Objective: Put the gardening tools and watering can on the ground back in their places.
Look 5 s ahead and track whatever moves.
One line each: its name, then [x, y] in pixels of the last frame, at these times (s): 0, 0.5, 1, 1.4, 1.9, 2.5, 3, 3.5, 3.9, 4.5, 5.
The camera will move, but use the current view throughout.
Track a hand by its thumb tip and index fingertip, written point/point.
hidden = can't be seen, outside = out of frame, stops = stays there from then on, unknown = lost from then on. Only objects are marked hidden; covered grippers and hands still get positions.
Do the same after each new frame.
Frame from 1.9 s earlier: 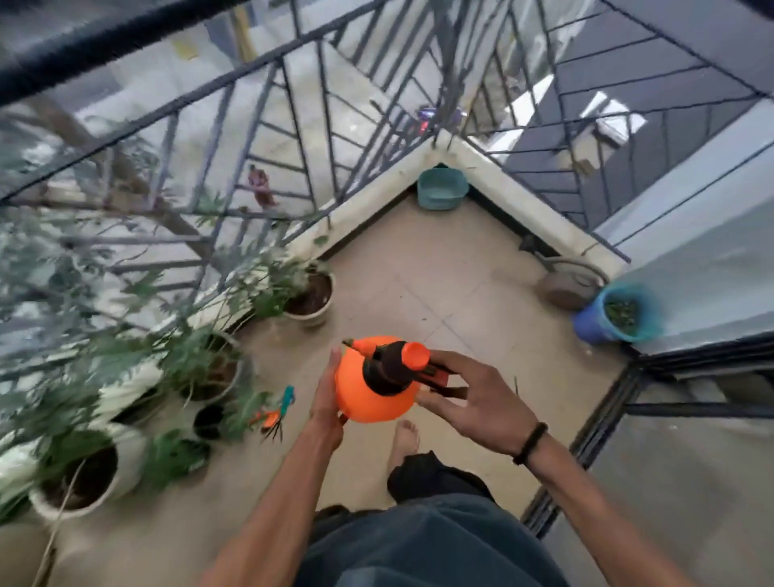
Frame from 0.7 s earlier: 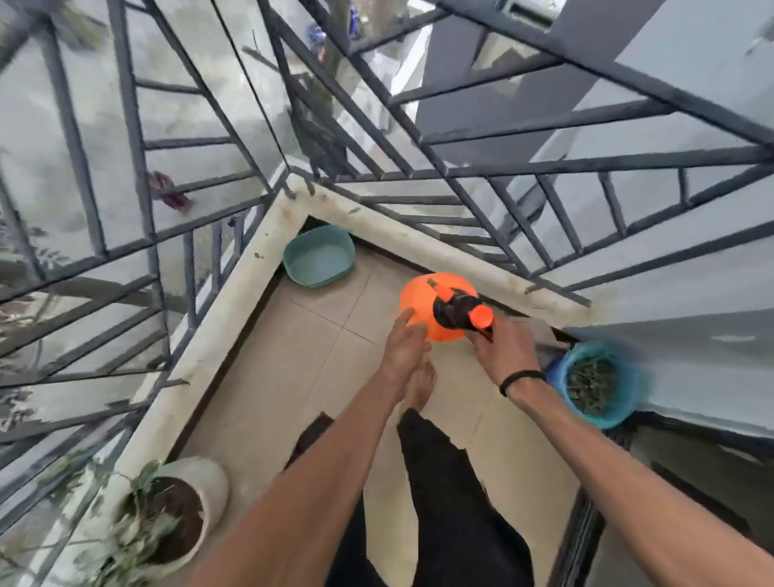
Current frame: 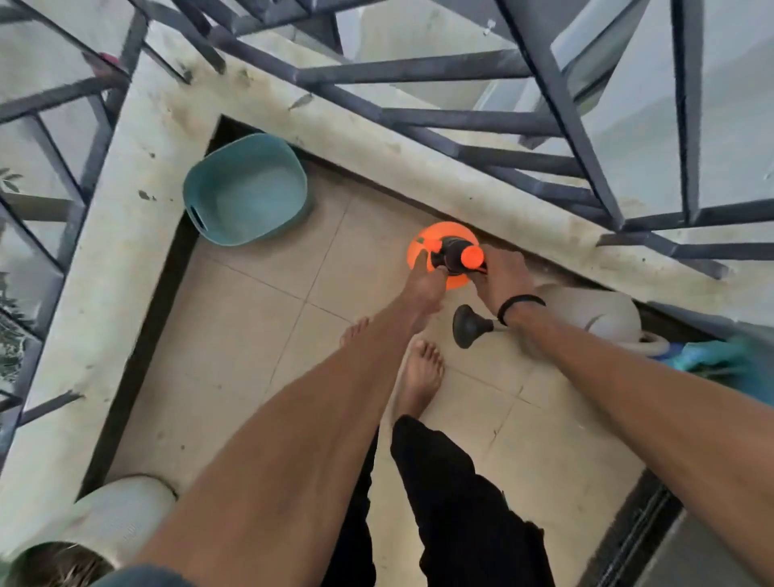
grey watering can: [587, 320] [587, 320] [589, 322] [580, 323] [576, 316] [546, 324] [546, 324] [546, 324] [546, 324] hidden hidden
left hand: [446, 272]/[429, 249] [453, 257]/[432, 243] [448, 267]/[435, 246] [403, 270]/[392, 253] [338, 283]/[330, 268] [259, 265]/[243, 240] [249, 271]/[236, 260] [121, 367]/[144, 367] unknown
right hand: [473, 273]/[475, 261] [467, 260]/[472, 248] [513, 334]/[511, 309] [508, 314]/[506, 313] [508, 303]/[503, 298] [280, 230]/[284, 200] [251, 198]/[260, 164] [181, 394]/[194, 329] unknown

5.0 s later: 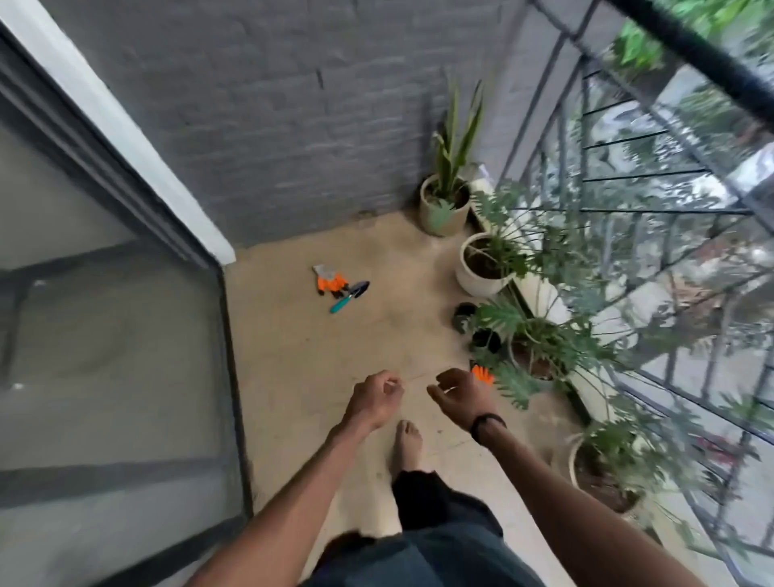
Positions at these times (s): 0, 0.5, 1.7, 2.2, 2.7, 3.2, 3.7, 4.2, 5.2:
teal-handled trowel: [350, 297] [350, 297] [350, 297] [352, 296] [337, 256] [372, 190] [430, 255] [557, 534] outside
left hand: [404, 388]/[405, 386] [350, 290]/[352, 291] [327, 286]/[329, 287] [313, 282]/[315, 284] [324, 225]/[324, 232] [344, 161]/[344, 163] [400, 210]/[396, 210] [542, 464]/[537, 461] outside
right hand: [432, 389]/[439, 385] [385, 297]/[391, 299] [338, 294]/[342, 302] [340, 298]/[348, 301] [343, 268]/[346, 268] [378, 191]/[386, 198] [446, 271]/[456, 280] outside outside

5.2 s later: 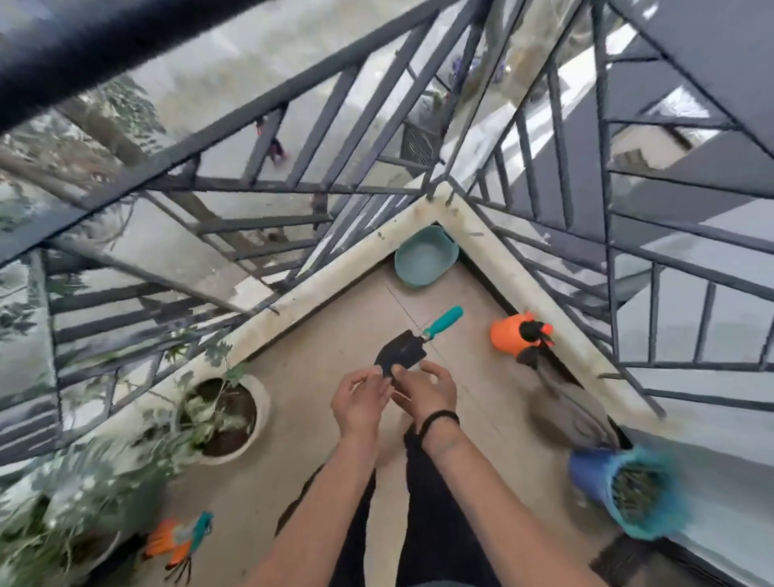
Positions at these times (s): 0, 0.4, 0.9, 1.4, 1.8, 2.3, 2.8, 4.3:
teal-handled trowel: [418, 341] [424, 266] [418, 259] stops
left hand: [383, 374]/[378, 376] [405, 289]/[404, 287] [401, 267]/[401, 265] [396, 263]/[395, 266] [385, 273]/[383, 279] [380, 287]/[382, 291] [259, 528]/[273, 525] outside
right hand: [392, 370]/[417, 362] [408, 285]/[410, 280] [409, 268]/[414, 264] [407, 258]/[410, 265] [412, 261]/[417, 265] [415, 278]/[416, 287] [250, 469]/[259, 472] [177, 580]/[174, 571]

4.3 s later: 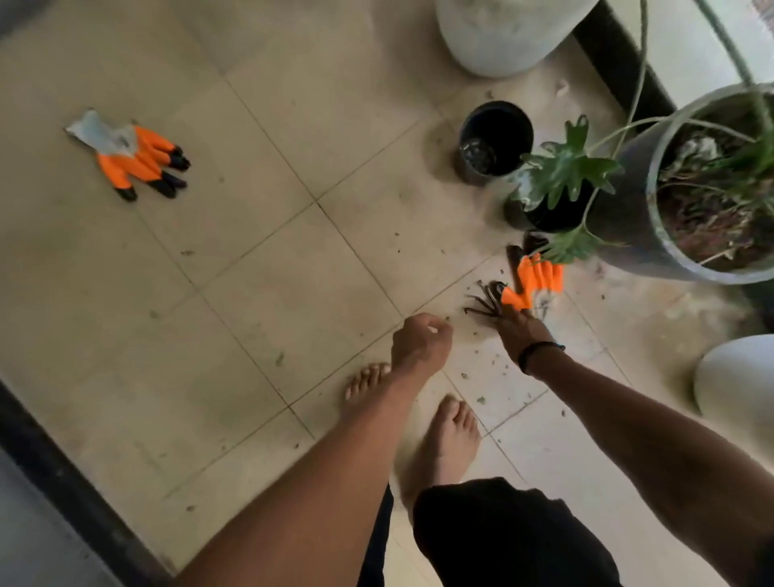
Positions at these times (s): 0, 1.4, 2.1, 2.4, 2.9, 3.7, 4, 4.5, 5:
teal-handled hand rake: [496, 309] hidden hidden outside outside outside stops

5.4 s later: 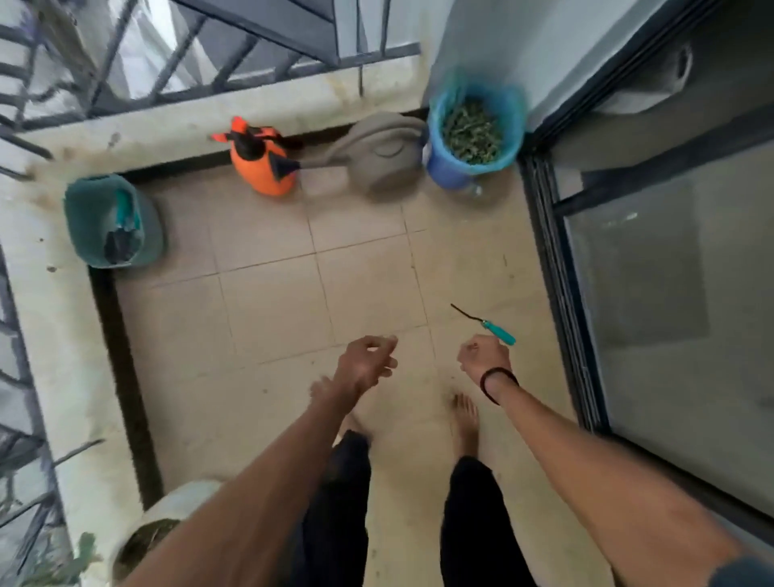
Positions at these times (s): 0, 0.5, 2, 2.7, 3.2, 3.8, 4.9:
teal-handled weeder: [486, 324] [480, 321] [64, 236] [114, 215] [119, 218] [119, 218] hidden
left hand: [395, 337]/[391, 351] [446, 329]/[444, 333] [54, 285]/[42, 276] [35, 275]/[69, 275] outside outside outside
right hand: [463, 355]/[460, 361] [491, 328]/[490, 325] [79, 282]/[65, 276] [86, 255]/[99, 248] [57, 274]/[43, 270] outside outside

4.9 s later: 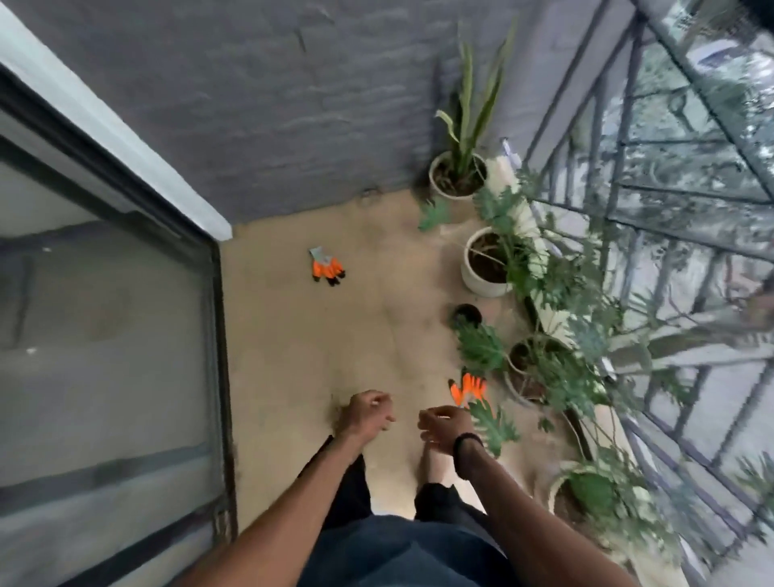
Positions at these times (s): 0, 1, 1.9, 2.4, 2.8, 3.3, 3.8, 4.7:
orange and grey gardening glove: [325, 266] [325, 266] [304, 240] [266, 157] [285, 147] [398, 365] outside outside
left hand: [389, 399]/[394, 400] [285, 227]/[289, 235] [267, 245]/[270, 249] [244, 133]/[254, 148] [256, 127]/[267, 126] [402, 351]/[412, 359] outside outside
right hand: [420, 418]/[423, 421] [311, 250]/[312, 253] [301, 238]/[306, 243] [270, 143]/[277, 153] [293, 140]/[324, 161] [416, 362]/[411, 354] outside outside

